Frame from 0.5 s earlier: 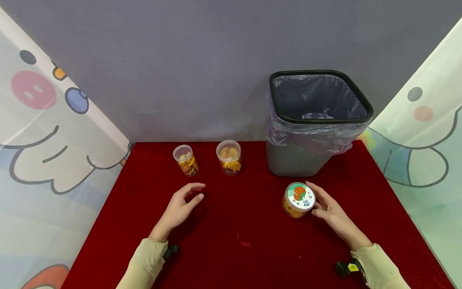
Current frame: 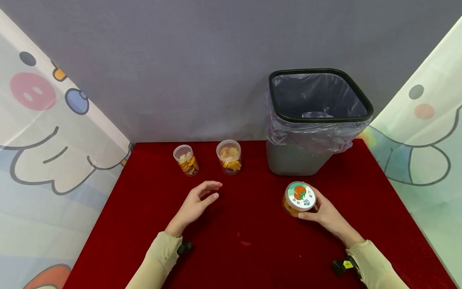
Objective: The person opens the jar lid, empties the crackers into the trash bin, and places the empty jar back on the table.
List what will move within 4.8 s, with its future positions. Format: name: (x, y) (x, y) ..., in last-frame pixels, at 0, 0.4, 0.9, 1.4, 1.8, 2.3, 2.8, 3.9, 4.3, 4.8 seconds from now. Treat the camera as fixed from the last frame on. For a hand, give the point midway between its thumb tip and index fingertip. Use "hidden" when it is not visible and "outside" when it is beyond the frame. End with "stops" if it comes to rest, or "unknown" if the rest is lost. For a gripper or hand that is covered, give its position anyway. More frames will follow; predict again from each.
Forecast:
clear plastic jar: (297, 203) (297, 202) (281, 207) (268, 213) (264, 215) (264, 216) (263, 217) (263, 216) (263, 216) (261, 210)
round lid with orange fruit label: (300, 195) (300, 195) (283, 200) (269, 207) (265, 210) (264, 212) (264, 213) (264, 212) (264, 212) (261, 206)
bunch of yellow crackers: (292, 210) (292, 210) (276, 215) hidden hidden hidden hidden hidden hidden hidden
left hand: (217, 192) (231, 194) (244, 198) (261, 207) (265, 215) (264, 216) (265, 221) (264, 223) (265, 221) (262, 213)
right hand: (303, 202) (301, 202) (284, 207) (270, 214) (265, 219) (268, 216) (265, 217) (264, 217) (269, 214) (264, 210)

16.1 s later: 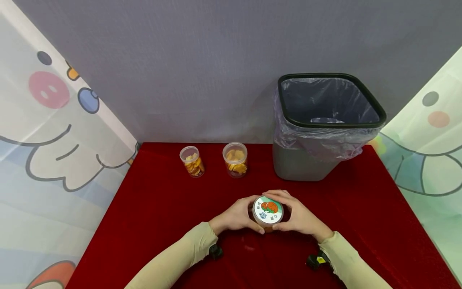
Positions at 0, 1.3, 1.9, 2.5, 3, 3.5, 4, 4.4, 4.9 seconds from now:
round lid with orange fruit label: (268, 210) (267, 210) (268, 210) (270, 204) (278, 198) (294, 193) (311, 193) (329, 194) (328, 197)
right hand: (268, 214) (268, 215) (267, 213) (269, 209) (279, 203) (295, 197) (316, 197) (333, 196) (333, 199)

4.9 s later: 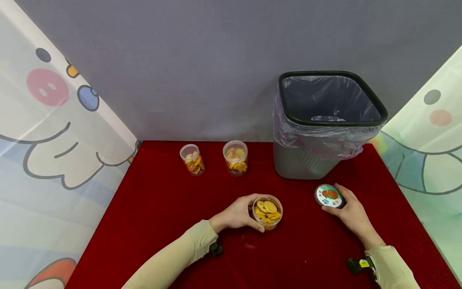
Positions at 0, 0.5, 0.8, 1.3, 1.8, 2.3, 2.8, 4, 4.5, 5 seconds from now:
clear plastic jar: (267, 213) (267, 213) (268, 213) (267, 213) (267, 213) (267, 213) (268, 214) (252, 186) (243, 159) (245, 128)
bunch of yellow crackers: (267, 212) (267, 212) (268, 213) (267, 212) (267, 213) (267, 212) (268, 213) (252, 186) (243, 160) (243, 131)
right hand: (334, 198) (343, 190) (359, 176) (391, 140) (389, 121) (386, 109) (379, 105) (375, 109) stops

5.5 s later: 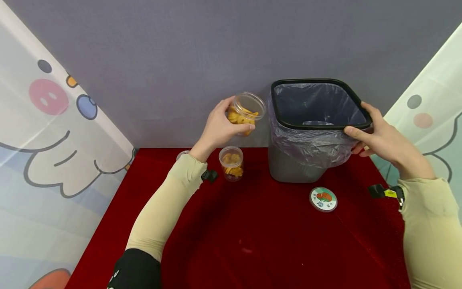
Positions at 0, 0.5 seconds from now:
clear plastic jar: (245, 112) (255, 95)
bunch of yellow crackers: (242, 117) (251, 101)
left hand: (246, 109) (256, 93)

